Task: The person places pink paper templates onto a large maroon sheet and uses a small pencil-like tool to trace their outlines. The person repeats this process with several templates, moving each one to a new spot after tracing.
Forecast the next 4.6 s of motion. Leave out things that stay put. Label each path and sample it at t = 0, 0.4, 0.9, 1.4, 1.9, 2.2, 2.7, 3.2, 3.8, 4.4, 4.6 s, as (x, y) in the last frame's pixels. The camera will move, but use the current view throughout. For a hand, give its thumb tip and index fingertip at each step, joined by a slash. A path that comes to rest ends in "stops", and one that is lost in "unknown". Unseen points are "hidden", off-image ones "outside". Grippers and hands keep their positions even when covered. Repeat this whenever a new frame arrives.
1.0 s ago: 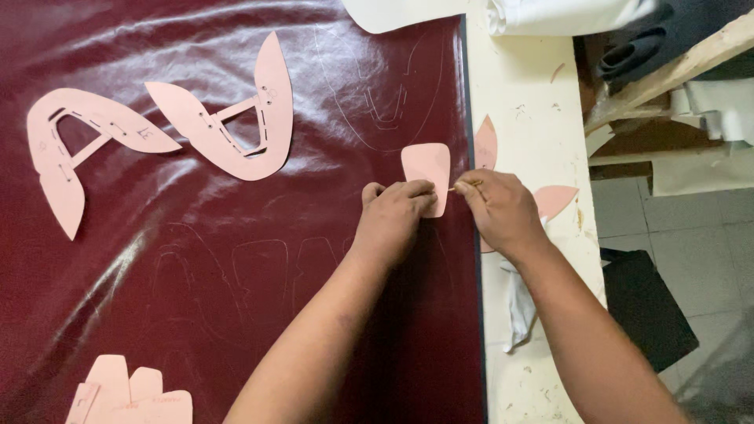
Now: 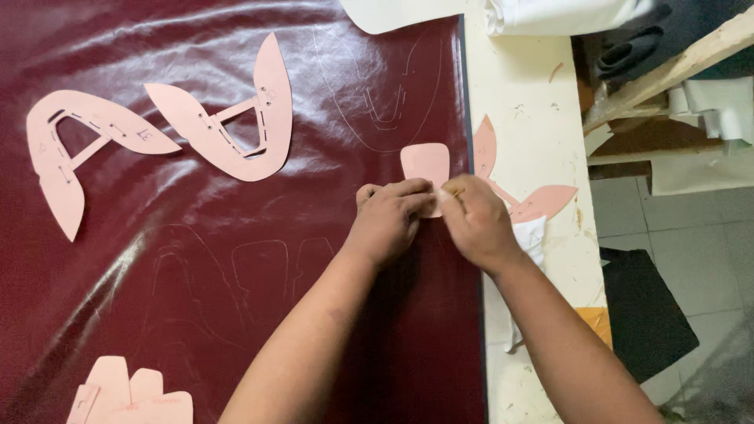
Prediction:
small pink notched paper template: (425, 177) (431, 184) (380, 184) stops
left hand: (415, 214)/(432, 200) (420, 215)/(409, 187) (347, 205)/(343, 178) (358, 219)/(354, 185) (358, 220)/(354, 185) unknown
right hand: (440, 193)/(441, 195) (431, 181)/(448, 147) (402, 225)/(407, 215) (415, 222)/(408, 203) (422, 223)/(410, 203) (419, 226)/(409, 203) (416, 228)/(409, 202) (417, 228)/(408, 204) (413, 232)/(410, 203) stops

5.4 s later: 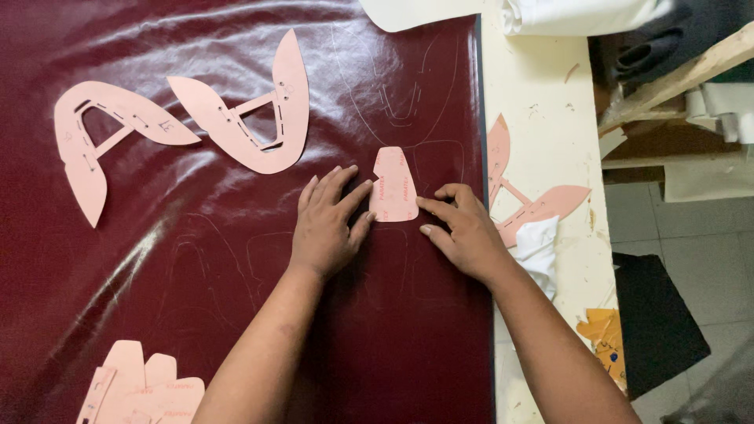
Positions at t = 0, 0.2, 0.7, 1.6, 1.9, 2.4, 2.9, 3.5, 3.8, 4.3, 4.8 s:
thin pencil-like tracing tool: hidden hidden hidden hidden hidden (379, 164) (390, 142) (420, 171) (427, 206) (409, 218) hidden
left hand: (371, 216)/(369, 182) (371, 216)/(370, 181) (404, 221)/(397, 205) (425, 232)/(419, 206) (420, 226)/(403, 194) (409, 223)/(404, 202) (400, 222)/(401, 208) (392, 207)/(402, 202) (400, 201)/(398, 202) (394, 180)/(387, 199) (389, 179)/(394, 199)
right hand: (424, 231)/(421, 202) (423, 231)/(420, 202) (427, 219)/(421, 202) (367, 182)/(373, 181) (378, 170)/(382, 170) (374, 155)/(381, 154) (389, 127)/(393, 127) (424, 164)/(426, 161) (433, 205)/(435, 201) (411, 219)/(411, 214) (386, 220)/(383, 217)

